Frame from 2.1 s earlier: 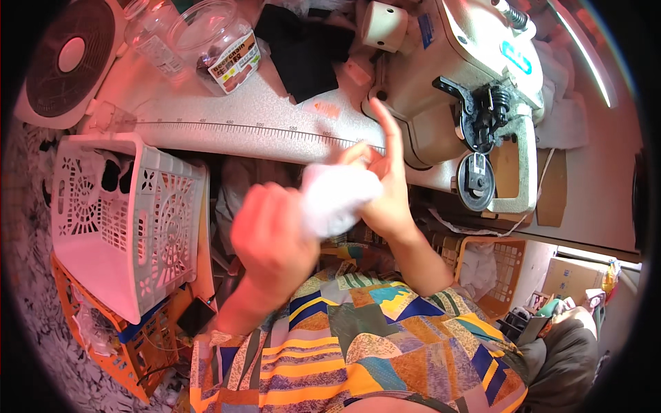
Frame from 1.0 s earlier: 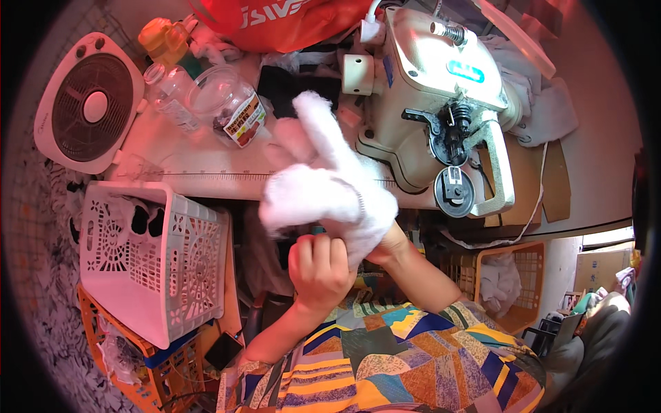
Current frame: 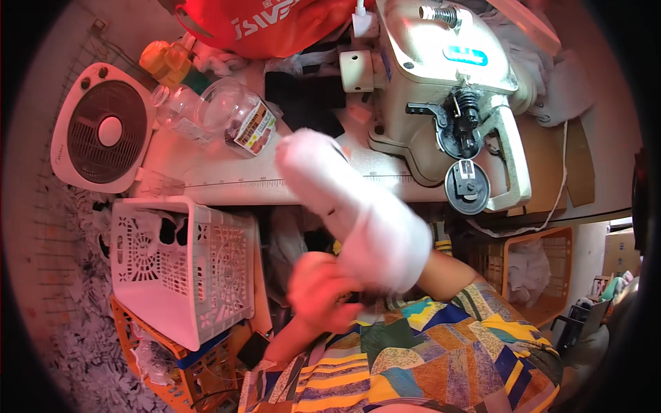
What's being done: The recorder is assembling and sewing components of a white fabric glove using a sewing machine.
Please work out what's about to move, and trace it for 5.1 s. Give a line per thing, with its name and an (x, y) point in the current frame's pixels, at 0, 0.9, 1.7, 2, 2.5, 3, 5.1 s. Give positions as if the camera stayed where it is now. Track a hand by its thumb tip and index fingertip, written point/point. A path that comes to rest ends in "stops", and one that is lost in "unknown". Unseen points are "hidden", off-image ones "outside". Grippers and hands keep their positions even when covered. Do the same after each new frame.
white fabric glove with black lining: (356, 212) (339, 262) (338, 269) (368, 262) (395, 241) stops
left hand: (362, 288)/(346, 287) (209, 307)/(231, 238) (261, 292)/(277, 225) (295, 216)/(302, 230) (335, 176)/(326, 161) (353, 169)/(347, 163) (331, 148)/(321, 139)
right hand: (350, 242)/(310, 162) (306, 284)/(291, 270) (324, 309)/(302, 283) (358, 278)/(326, 275) (439, 246)/(416, 241) (459, 262)/(449, 254) (450, 250)/(448, 243)

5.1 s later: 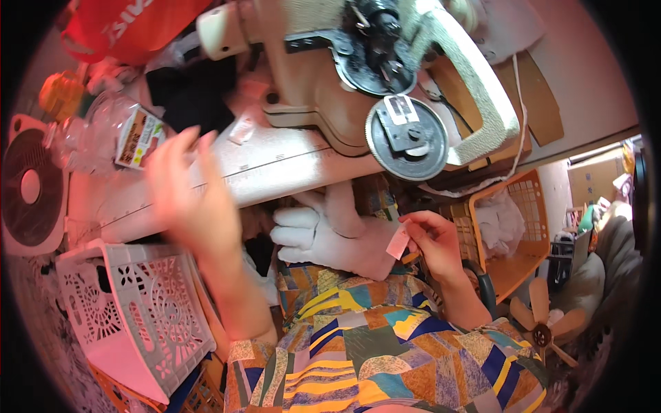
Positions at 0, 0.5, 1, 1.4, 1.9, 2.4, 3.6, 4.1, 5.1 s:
white fabric glove with black lining: (339, 237) (339, 237) (332, 242) (345, 242) (338, 238) (355, 245) (345, 139) (387, 128) (360, 205)
small white label: (399, 242) hidden hidden hidden (355, 239) (350, 209) hidden hidden hidden
left hand: (207, 143)/(193, 136) outside outside (298, 263)/(300, 255) (319, 213)/(319, 226) (352, 225)/(342, 223) (324, 133)/(320, 140) (325, 136)/(321, 145) (237, 168)/(272, 180)
right hand: (405, 228)/(401, 220) (402, 261)/(402, 256) (372, 244)/(375, 238) (361, 224)/(366, 212) (366, 229)/(372, 219) (366, 223)/(372, 208) (405, 122)/(404, 111) (436, 96)/(431, 94) (391, 182)/(384, 156)

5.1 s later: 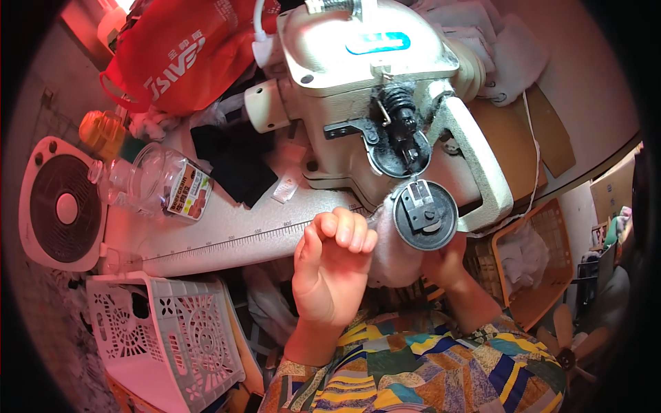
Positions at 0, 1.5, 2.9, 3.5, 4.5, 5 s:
white fabric glove with black lining: (393, 253) (439, 265) hidden hidden hidden hidden
white fabric glove with black lining: (516, 62) hidden (511, 63) (533, 76) (540, 249) (517, 260)
left hand: (300, 227)/(327, 237) (303, 357)/(313, 348) (393, 343)/(409, 298) (388, 357)/(406, 289) outside/(309, 386) outside
right hand: (419, 234)/(414, 212) (495, 246)/(495, 248) (513, 74)/(524, 74) (549, 80)/(551, 73) (565, 280)/(557, 278) (522, 314)/(529, 301)

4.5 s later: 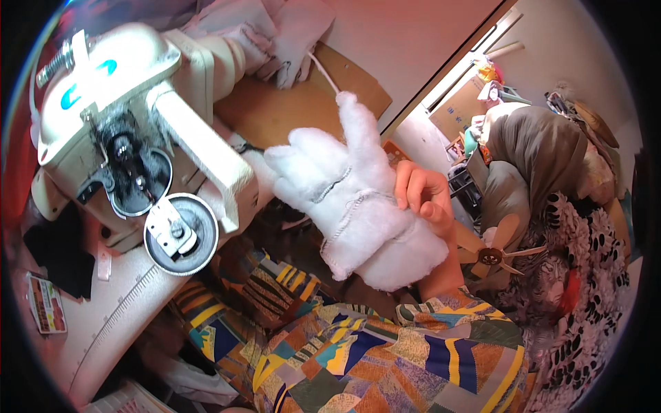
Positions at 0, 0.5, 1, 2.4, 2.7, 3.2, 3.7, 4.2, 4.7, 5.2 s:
white fabric glove with black lining: (351, 206) (336, 230) (241, 299) (214, 323) (224, 335) (224, 334) (232, 320) (217, 330) (212, 327) (211, 327)
right hand: (425, 212)/(416, 213) (394, 271)/(396, 253) (307, 364)/(308, 348) (226, 312)/(237, 304) (220, 324)/(226, 312) (308, 310)/(260, 300) (271, 300)/(272, 294) (251, 319)/(253, 309) (238, 319)/(227, 308) (223, 301)/(209, 290)

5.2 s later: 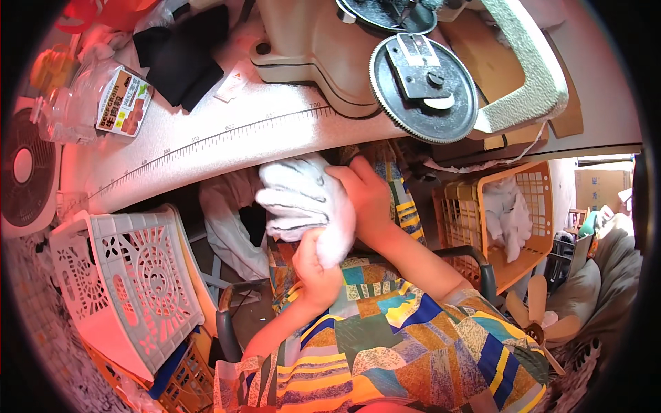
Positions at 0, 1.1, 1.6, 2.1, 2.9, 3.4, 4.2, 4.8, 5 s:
white fabric glove with black lining: (308, 206) (336, 242) (324, 216) (339, 219) (336, 227) (338, 231) (327, 220) (337, 219) (325, 215)
left hand: (331, 244)/(329, 232) (290, 211)/(322, 201) (303, 220)/(281, 237) (344, 231)/(330, 236) (328, 214)/(319, 202) (329, 230)/(318, 217) (328, 232)/(323, 214) (334, 222)/(322, 206) (314, 198)/(299, 179)
right hand: (337, 190)/(334, 171) (383, 236)/(355, 208) (349, 212)/(361, 183) (340, 211)/(342, 202) (356, 239)/(317, 179) (343, 251)/(321, 178) (344, 227)/(331, 213) (340, 207)/(335, 166) (332, 233)/(319, 176)

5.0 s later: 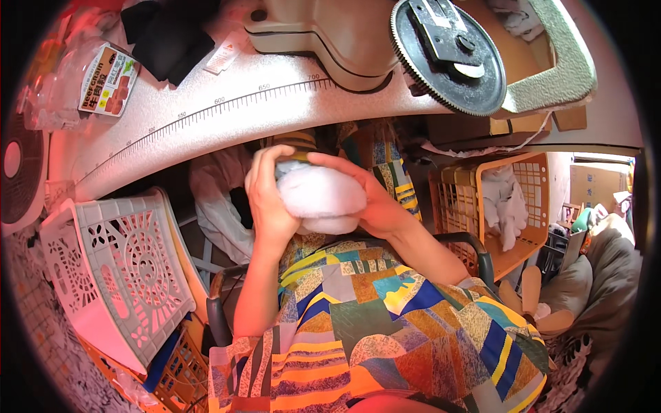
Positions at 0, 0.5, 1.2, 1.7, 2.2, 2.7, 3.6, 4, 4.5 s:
white fabric glove with black lining: (320, 196) (349, 204) (356, 205) (348, 212) (349, 204) (371, 205) (365, 197) (319, 168) (345, 179)
left hand: (308, 177)/(293, 157) (347, 228)/(345, 216) (345, 216)/(336, 197) (329, 195)/(320, 177) (347, 223)/(341, 220) (376, 232)/(372, 229) (350, 222)/(350, 208) (340, 206)/(336, 185) (363, 224)/(354, 217)
right hand: (327, 215)/(314, 154) (344, 171)/(351, 144) (343, 181)/(338, 138) (369, 231)/(328, 163) (348, 198)/(355, 163) (350, 180)/(369, 125) (348, 181)/(349, 142) (334, 217)/(318, 175) (351, 179)/(360, 180)

